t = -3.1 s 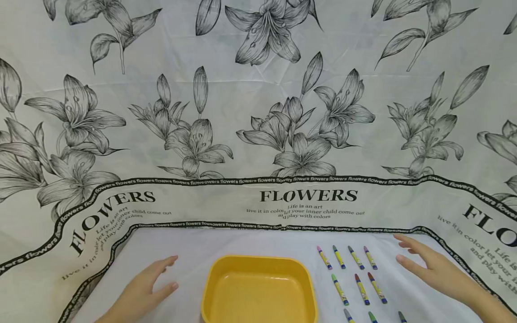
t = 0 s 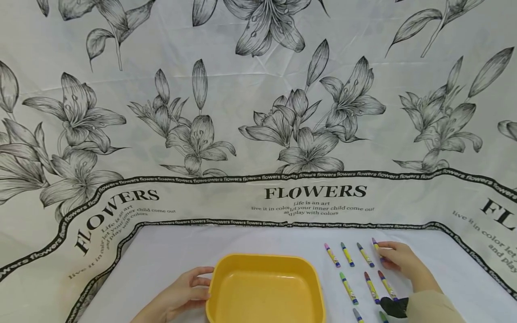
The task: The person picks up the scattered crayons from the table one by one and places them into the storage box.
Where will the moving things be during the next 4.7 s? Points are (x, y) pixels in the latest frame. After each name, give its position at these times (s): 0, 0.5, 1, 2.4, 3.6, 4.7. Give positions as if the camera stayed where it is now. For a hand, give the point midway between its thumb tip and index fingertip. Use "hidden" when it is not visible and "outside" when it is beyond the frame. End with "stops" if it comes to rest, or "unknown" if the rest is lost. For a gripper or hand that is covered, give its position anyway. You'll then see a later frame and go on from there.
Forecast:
purple crayon: hidden (373, 239) (368, 233) (331, 239) (277, 265) (243, 296)

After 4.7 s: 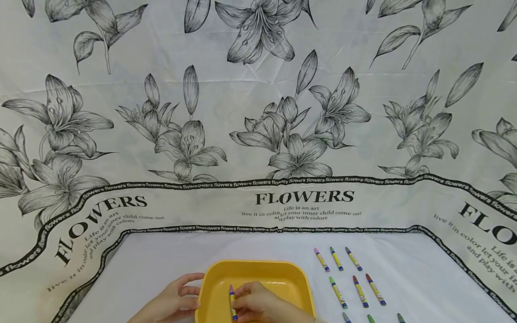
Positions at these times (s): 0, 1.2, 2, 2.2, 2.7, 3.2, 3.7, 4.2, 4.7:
purple crayon: (233, 303) (212, 308) stops
right hand: (240, 301) (245, 294) (271, 274) (283, 266) (317, 248) (342, 247) (356, 249) (359, 249) (365, 249)

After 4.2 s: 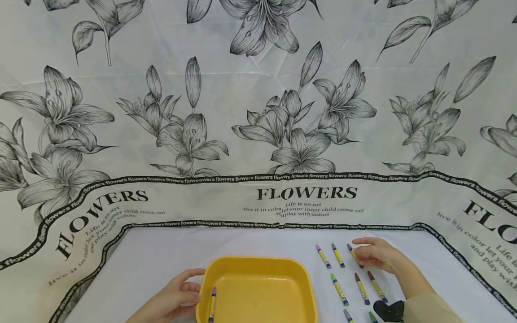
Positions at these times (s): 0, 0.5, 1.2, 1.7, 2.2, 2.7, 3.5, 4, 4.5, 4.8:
gray crayon: (355, 256) (355, 256) (355, 255) (352, 255) (350, 250) (348, 248) (336, 246) (330, 246) (324, 249) (318, 254)
right hand: (361, 247) (368, 246) (360, 253) (357, 253) (355, 246) (352, 244) (341, 241) (334, 243) (328, 246) (323, 249)

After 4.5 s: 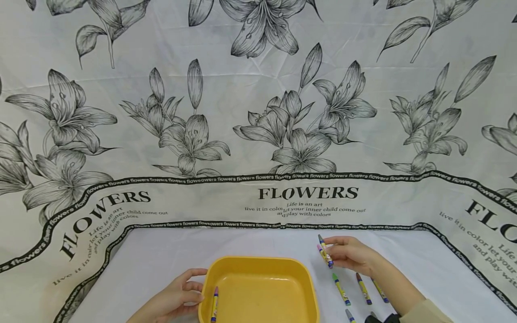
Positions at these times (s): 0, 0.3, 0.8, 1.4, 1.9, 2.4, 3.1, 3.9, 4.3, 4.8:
gray crayon: (325, 249) (319, 253) (308, 262) (290, 273) (273, 286) (254, 298) (245, 302) (243, 301) (219, 305) (219, 305)
right hand: (329, 246) (324, 249) (313, 256) (296, 267) (277, 280) (262, 294) (251, 298) (249, 298) (251, 294) (262, 284)

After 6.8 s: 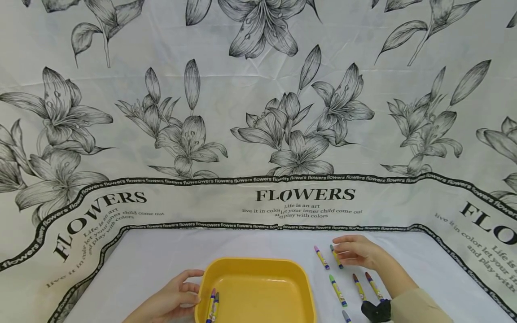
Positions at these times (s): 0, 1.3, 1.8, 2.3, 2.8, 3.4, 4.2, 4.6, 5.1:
dark green crayon: (336, 257) (337, 255) (338, 255) (333, 252) (319, 246) (292, 260) (270, 273) (258, 282) (243, 299)
right hand: (341, 245) (342, 254) (344, 254) (339, 248) (323, 244) (296, 254) (274, 267) (262, 277) (249, 294)

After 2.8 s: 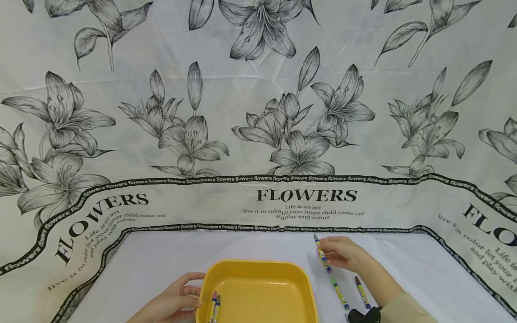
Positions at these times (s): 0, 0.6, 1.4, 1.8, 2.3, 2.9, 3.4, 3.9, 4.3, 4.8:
dark green crayon: (320, 248) (293, 261) (270, 274) (259, 284) (244, 300) (232, 311) stops
right hand: (325, 245) (297, 255) (275, 268) (263, 279) (249, 296) (245, 301) (259, 283) (292, 257) (309, 251) (322, 250)

